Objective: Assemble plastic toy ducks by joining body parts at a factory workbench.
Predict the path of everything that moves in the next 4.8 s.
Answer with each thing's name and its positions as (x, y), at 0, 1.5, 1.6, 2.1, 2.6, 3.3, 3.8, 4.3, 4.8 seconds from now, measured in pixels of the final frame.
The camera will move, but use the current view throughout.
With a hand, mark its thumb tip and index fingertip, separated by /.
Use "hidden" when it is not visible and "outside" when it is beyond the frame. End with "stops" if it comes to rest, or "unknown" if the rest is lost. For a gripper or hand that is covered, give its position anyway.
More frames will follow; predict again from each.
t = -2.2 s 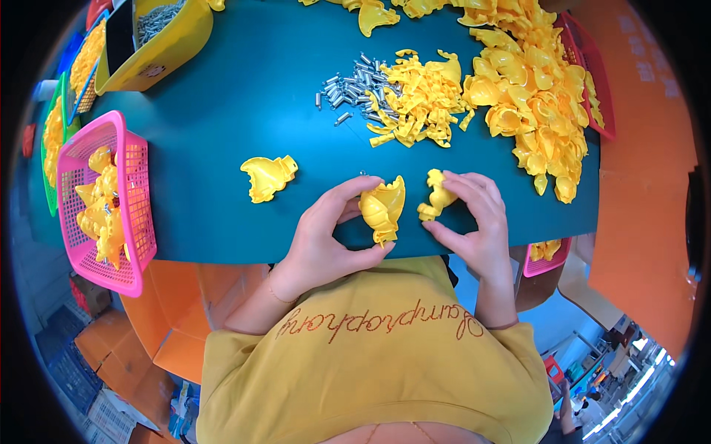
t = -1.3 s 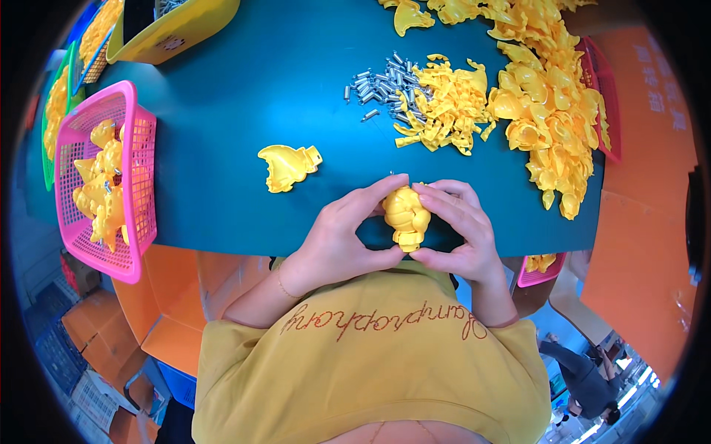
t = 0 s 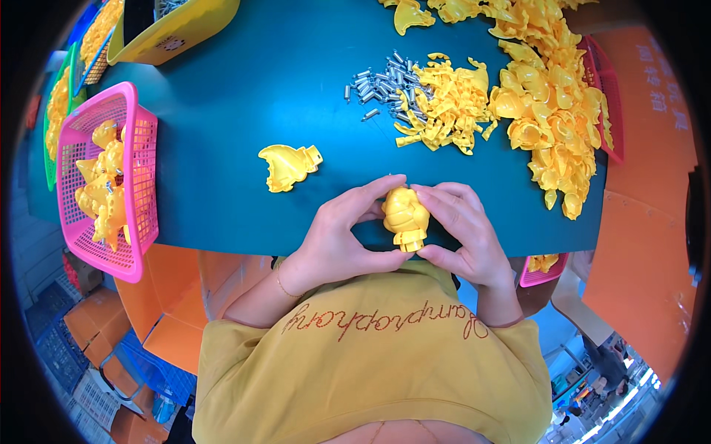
yellow duck body half with belly and pin: (399, 215) (415, 255) (414, 254) (417, 260) (389, 226) (410, 221) hidden hidden hidden
yellow duck body half: (413, 216) (420, 235) (420, 233) (420, 242) (390, 216) (410, 210) hidden hidden hidden
yellow duck body half: (289, 166) (289, 166) (289, 166) (289, 166) (289, 166) (289, 166) (289, 166) (348, 176) (390, 202)
left hand: (402, 253)/(403, 177) (402, 285)/(410, 214) (399, 283)/(407, 219) (399, 292)/(406, 233) (401, 245)/(401, 204) (400, 243)/(399, 226) (139, 168)/(120, 151) (339, 201)/(353, 191) (360, 233)/(377, 210)
right hand: (415, 258)/(415, 192) (407, 282)/(424, 209) (409, 289)/(421, 212) (412, 287)/(429, 222) (395, 249)/(399, 211) (405, 241)/(413, 211) (410, 221)/(403, 202) (428, 202)/(427, 191) (421, 178)/(415, 165)

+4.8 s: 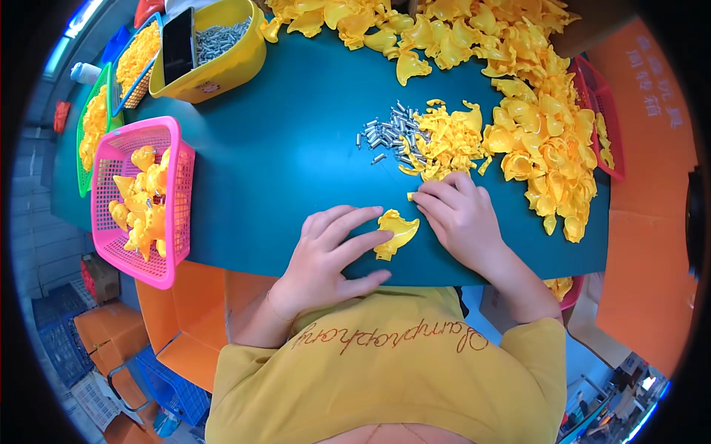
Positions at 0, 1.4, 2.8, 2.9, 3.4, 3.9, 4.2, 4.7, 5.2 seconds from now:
yellow duck body half: (396, 233) (402, 244) (405, 244) (406, 243) (403, 242) (404, 243) (402, 245) (396, 246) (396, 243)
metal pin: (379, 159) (379, 159) (378, 160) (377, 160) (405, 220) (402, 220) (400, 219) (396, 213) (394, 216)
left hand: (370, 260)/(384, 239) (401, 279)/(395, 220) (405, 274)/(402, 219) (402, 274)/(401, 219) (399, 275)/(392, 206) (400, 275)/(392, 206) (400, 276)/(395, 209) (395, 278)/(396, 223) (395, 275)/(396, 227)
right hand: (425, 213)/(418, 201) (429, 243)/(419, 224) (392, 166)/(384, 153) (394, 162)/(384, 150) (421, 225)/(408, 217) (423, 228)/(405, 223) (414, 234)/(405, 219) (395, 235)/(395, 219) (521, 166)/(527, 151)

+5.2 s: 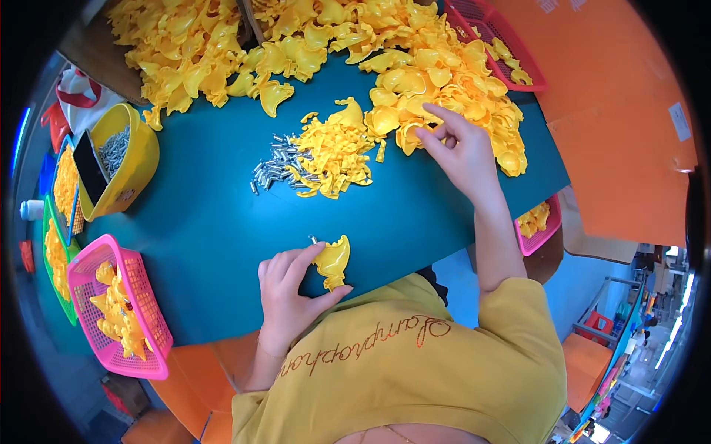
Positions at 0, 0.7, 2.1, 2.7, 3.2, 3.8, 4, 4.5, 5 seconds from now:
yellow duck body half: (332, 261) (335, 251) (338, 249) (338, 250) (339, 249) (333, 246) (336, 256) stops
yellow duck belly shell: (412, 138) (362, 232) (328, 254) (330, 250) (329, 253) (323, 258) stops
left hand: (345, 290)/(322, 248) (353, 276)/(316, 234) (353, 270)/(321, 230) (352, 271)/(320, 229) (352, 270)/(322, 230) (342, 282)/(318, 234) stops
right hand: (421, 133)/(423, 115) (375, 246)/(371, 222) (346, 263)/(335, 256) (351, 257)/(345, 245) (347, 263)/(340, 253) (337, 277)/(327, 251) (349, 262)/(337, 243) (322, 70)/(304, 60) (343, 58)/(340, 55)

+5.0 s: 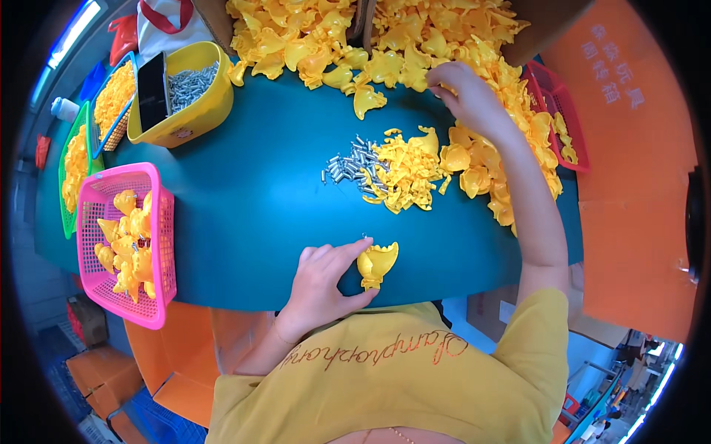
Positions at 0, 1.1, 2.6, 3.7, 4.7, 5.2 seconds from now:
yellow duck body half: (379, 264) (371, 263) (375, 261) (381, 287) (378, 267) (100, 250)
metal pin: (366, 236) (361, 230) hidden (345, 284) (402, 265) hidden
yellow duck belly shell: (366, 264) (363, 259) (369, 256) (372, 281) hidden hidden
yellow duck body half: (437, 80) (391, 265) (385, 259) (383, 270) (381, 254) (104, 243)
left hand: (372, 290)/(372, 241) (369, 287)/(365, 231) (384, 290)/(368, 231) (378, 312)/(372, 264) (371, 274)/(371, 253) (105, 268)/(90, 258)
right hand: (434, 89)/(432, 85) (389, 300)/(392, 251) (397, 284)/(385, 241) (380, 312)/(380, 254) (389, 271)/(385, 255) (407, 224)/(409, 213)

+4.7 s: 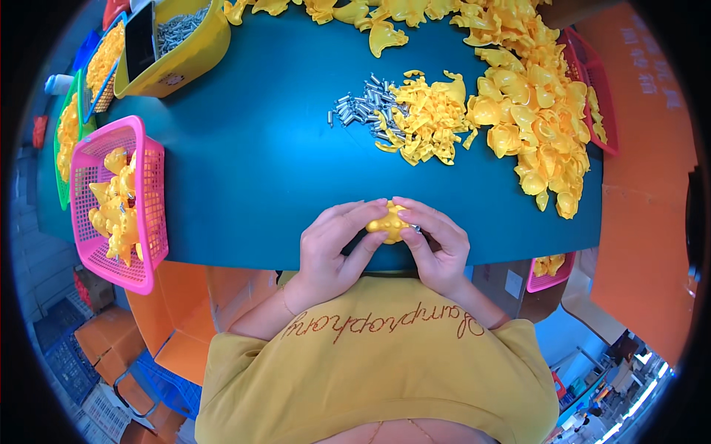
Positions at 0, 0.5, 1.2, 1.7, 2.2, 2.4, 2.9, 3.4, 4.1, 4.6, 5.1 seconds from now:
yellow duck body half: (389, 228) (86, 217) hidden hidden hidden hidden hidden hidden hidden hidden hidden
yellow duck body half: (393, 213) (89, 208) hidden hidden hidden hidden hidden hidden hidden hidden hidden
yellow duck body half: (384, 38) (384, 38) (384, 38) (368, 213) (356, 234) (356, 233) (355, 228) (357, 228) (363, 226) (376, 228) (375, 236)
small yellow plastic insert: hidden hidden (422, 201) (414, 201) (382, 215) (371, 221) (362, 210) (363, 208) hidden hidden hidden
left hand: (380, 234)/(381, 210) (92, 236)/(76, 227) (349, 39)/(371, 30) (363, 228)/(365, 217) (352, 261)/(364, 201) (355, 255)/(366, 207) (362, 258)/(354, 202) (366, 255)/(353, 204) (366, 264)/(354, 201) (376, 262)/(369, 203) (372, 270)/(368, 196)
right hand: (400, 233)/(397, 214) (425, 181)/(428, 169) (421, 211)/(415, 190) (417, 212)/(421, 203) (388, 225)/(387, 218) (376, 233)/(379, 225) (373, 218)/(375, 212) (372, 217)/(375, 212) (400, 167)/(400, 156) (385, 142)/(385, 134) (389, 218)/(380, 213)

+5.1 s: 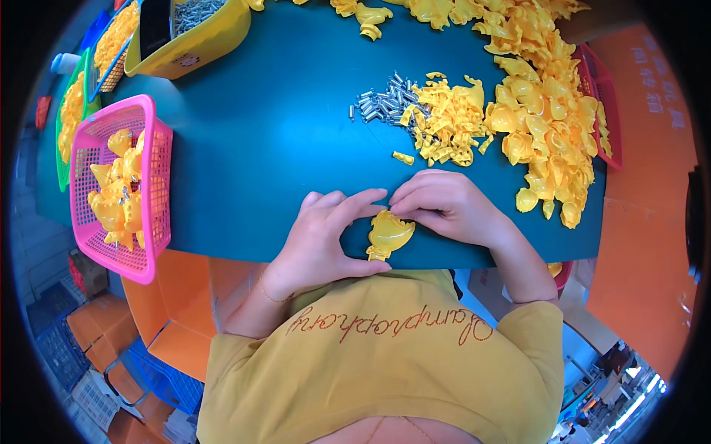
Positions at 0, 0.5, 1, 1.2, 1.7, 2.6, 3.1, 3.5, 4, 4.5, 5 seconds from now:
yellow duck body half: (389, 234) (387, 236) (384, 239) (383, 237) (394, 222) (398, 224) stops
metal pin: hidden (390, 206) (379, 203) (375, 203) (381, 190) stops
yellow duck belly shell: hidden hidden hidden hidden (468, 196) (392, 220) stops
left hand: (383, 269)/(385, 193) (384, 268)/(385, 191) (380, 272)/(384, 209) (378, 270)/(382, 213) (396, 255)/(389, 197) (400, 248)/(394, 200) (402, 248)/(394, 199) (404, 246)/(394, 198) (401, 244)/(394, 199) (402, 250)/(396, 197) (395, 248)/(398, 200)
right hand: (404, 218)/(396, 211) (393, 228)/(389, 208) (382, 220)/(389, 198) (436, 189)/(446, 173) (472, 218)/(475, 205) (396, 236)/(398, 210) (397, 233)/(395, 209) (402, 230)/(402, 210) (390, 228)/(394, 210) (404, 227)/(408, 214) (400, 244)/(405, 231)

